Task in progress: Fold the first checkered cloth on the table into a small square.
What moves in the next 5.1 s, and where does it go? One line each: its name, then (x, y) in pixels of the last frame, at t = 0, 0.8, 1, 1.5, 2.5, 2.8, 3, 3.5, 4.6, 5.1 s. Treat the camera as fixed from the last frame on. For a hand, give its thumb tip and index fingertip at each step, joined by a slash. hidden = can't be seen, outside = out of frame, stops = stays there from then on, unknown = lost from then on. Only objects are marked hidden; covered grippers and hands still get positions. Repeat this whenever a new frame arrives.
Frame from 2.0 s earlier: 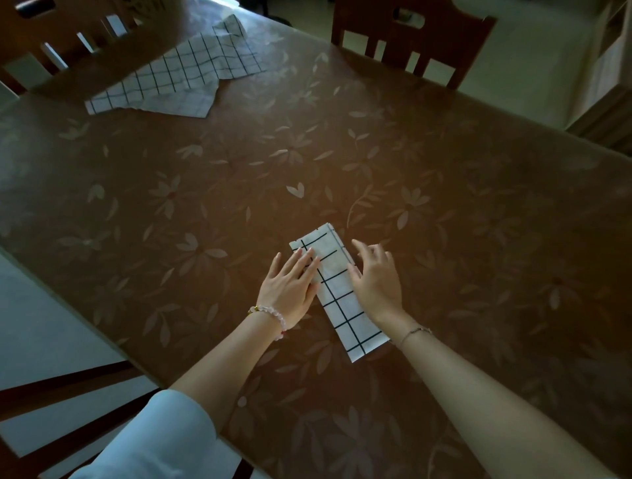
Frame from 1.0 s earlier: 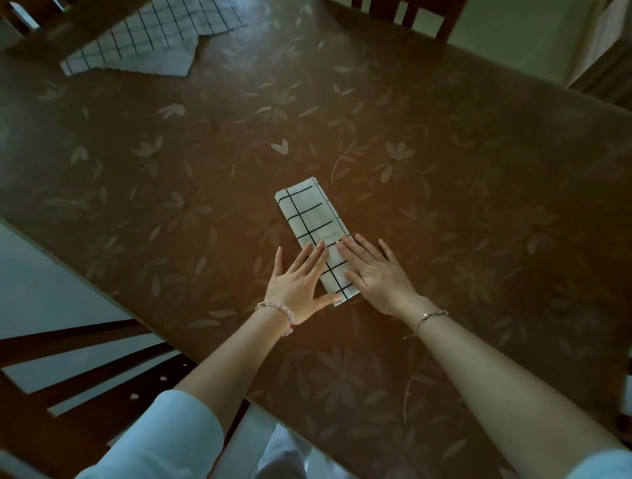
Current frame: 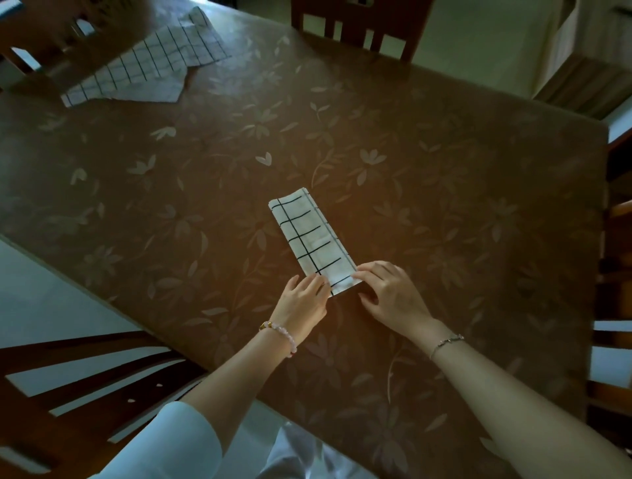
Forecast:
white checkered cloth: (315, 241) (345, 319) (345, 319) (339, 292) (338, 283) (333, 284) (333, 284) (337, 283) (378, 371) (380, 369)
left hand: (317, 310)/(324, 292) (326, 378)/(337, 357) (304, 362)/(329, 329) (306, 331)/(325, 307) (323, 286)/(325, 268) (325, 293)/(319, 269) (326, 289)/(319, 269) (305, 274)/(308, 267) (351, 339)/(365, 341) unknown
right hand: (363, 295)/(354, 275) (375, 386)/(365, 378) (374, 388)/(364, 379) (358, 308)/(354, 298) (350, 260)/(348, 246) (337, 287)/(335, 267) (338, 286)/(337, 266) (374, 284)/(371, 269) (412, 394)/(412, 372) (413, 393)/(417, 371)

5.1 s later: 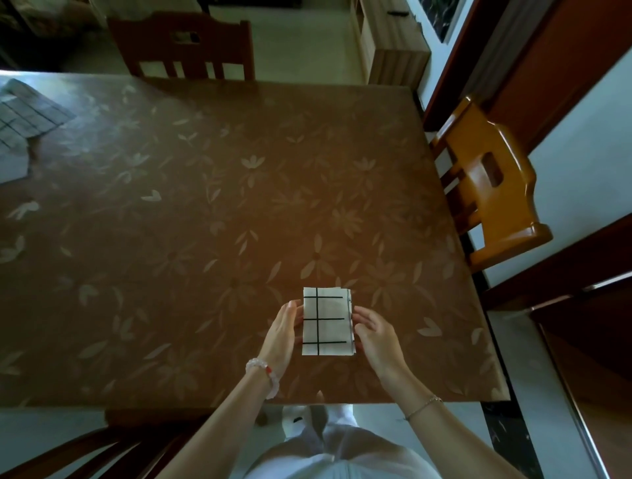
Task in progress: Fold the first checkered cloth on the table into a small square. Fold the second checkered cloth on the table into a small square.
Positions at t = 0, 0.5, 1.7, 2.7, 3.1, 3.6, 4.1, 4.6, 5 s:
right hand: (356, 321)/(353, 305) (359, 321)/(357, 304) (385, 205)/(383, 220) outside outside outside outside (566, 23)/(560, 20) outside

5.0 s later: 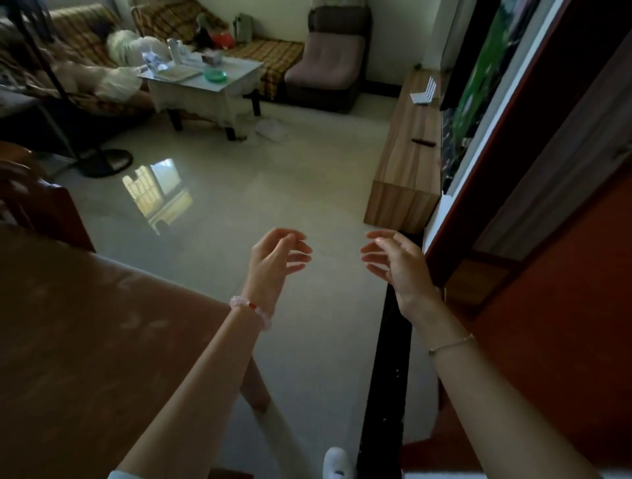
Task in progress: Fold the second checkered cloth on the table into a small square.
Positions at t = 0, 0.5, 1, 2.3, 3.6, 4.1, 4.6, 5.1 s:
left hand: (294, 236)/(306, 240) (268, 150)/(281, 151) (219, 105)/(228, 105) (10, 86)/(18, 84) outside outside outside outside
right hand: (379, 239)/(365, 236) (350, 149)/(341, 148) (273, 97)/(265, 97) (50, 75)/(47, 76) outside outside outside outside

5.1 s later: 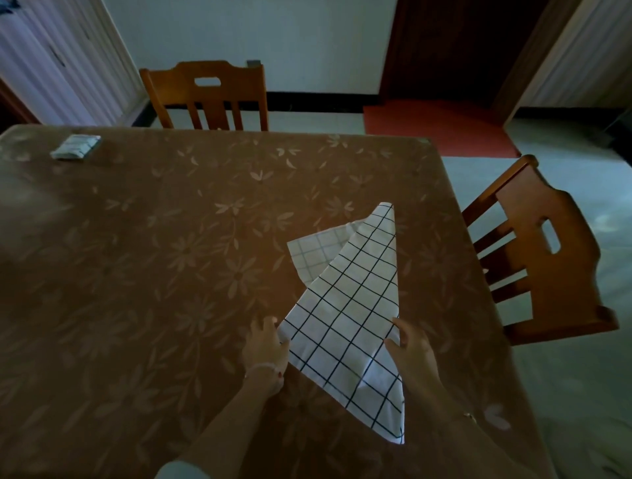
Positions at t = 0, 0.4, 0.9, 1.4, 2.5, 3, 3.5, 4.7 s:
white checkered cloth: (348, 314) (344, 315) (339, 314) (345, 311) (359, 295) (387, 313) (375, 296) (313, 298)
left hand: (286, 331)/(275, 318) (278, 323)/(275, 324) (288, 322)/(288, 307) (291, 336)/(278, 319) (332, 302)/(343, 306) (371, 378)/(379, 350) (346, 363)/(353, 340) (264, 363)/(278, 350)
right hand: (386, 338)/(392, 318) (383, 329)/(390, 313) (373, 319)/(371, 324) (389, 315)/(386, 322) (376, 333)/(379, 341) (466, 332)/(462, 345) (450, 364)/(451, 338) (341, 388)/(340, 363)

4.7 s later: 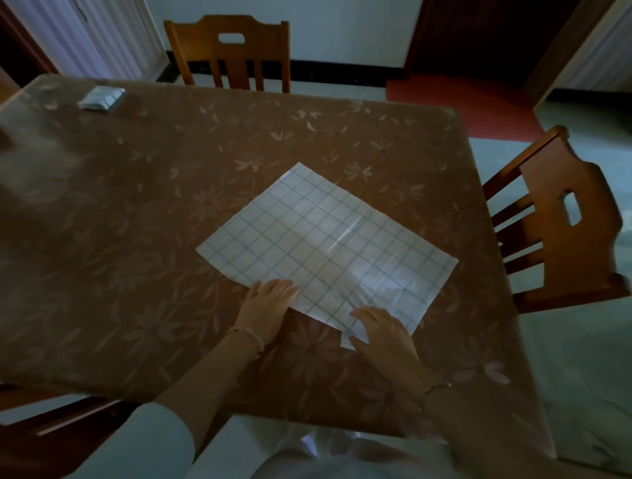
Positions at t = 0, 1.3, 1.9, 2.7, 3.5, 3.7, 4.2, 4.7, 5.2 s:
white checkered cloth: (328, 252) (346, 232) (338, 249) (345, 251) (361, 265) stops
left hand: (279, 305)/(292, 298) (361, 294)/(358, 290) (271, 326)/(272, 327) (308, 321)/(304, 288) (311, 349)/(308, 317) (317, 342)/(316, 308) (331, 372)/(338, 345) (308, 354)/(326, 339) (306, 334)/(303, 335)
right hand: (350, 334)/(350, 313) (402, 265)/(391, 265) (382, 306)/(379, 286) (389, 321)/(384, 299) (383, 309)/(380, 280) (377, 327)/(376, 297) (373, 370)/(372, 331) (373, 368)/(369, 330) (394, 361)/(385, 351)

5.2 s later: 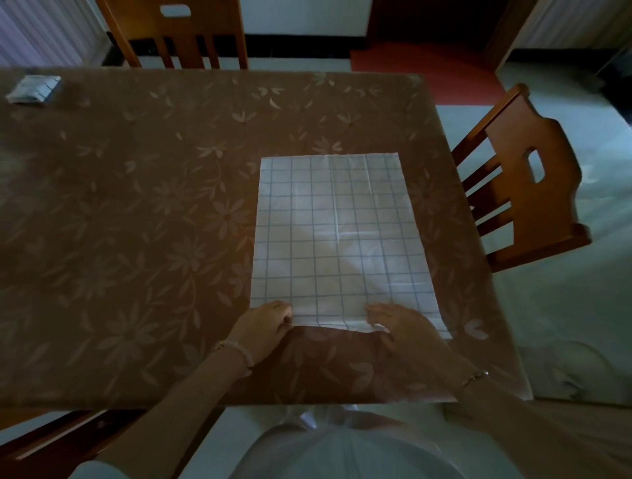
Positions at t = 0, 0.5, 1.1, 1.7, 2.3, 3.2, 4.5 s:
white checkered cloth: (341, 240) (340, 213) (337, 193) (333, 197) (333, 199) (334, 191) (335, 190)
left hand: (290, 318)/(287, 320) (290, 230)/(286, 230) (283, 153)/(283, 155) (281, 153)/(283, 155) (283, 153)/(282, 153) (337, 252)/(331, 232) (257, 240)/(265, 233)
right hand: (380, 333)/(370, 324) (391, 229)/(386, 228) (369, 151)/(368, 155) (359, 148)/(358, 150) (360, 153)/(362, 153) (341, 248)/(343, 231) (385, 233)/(381, 223)

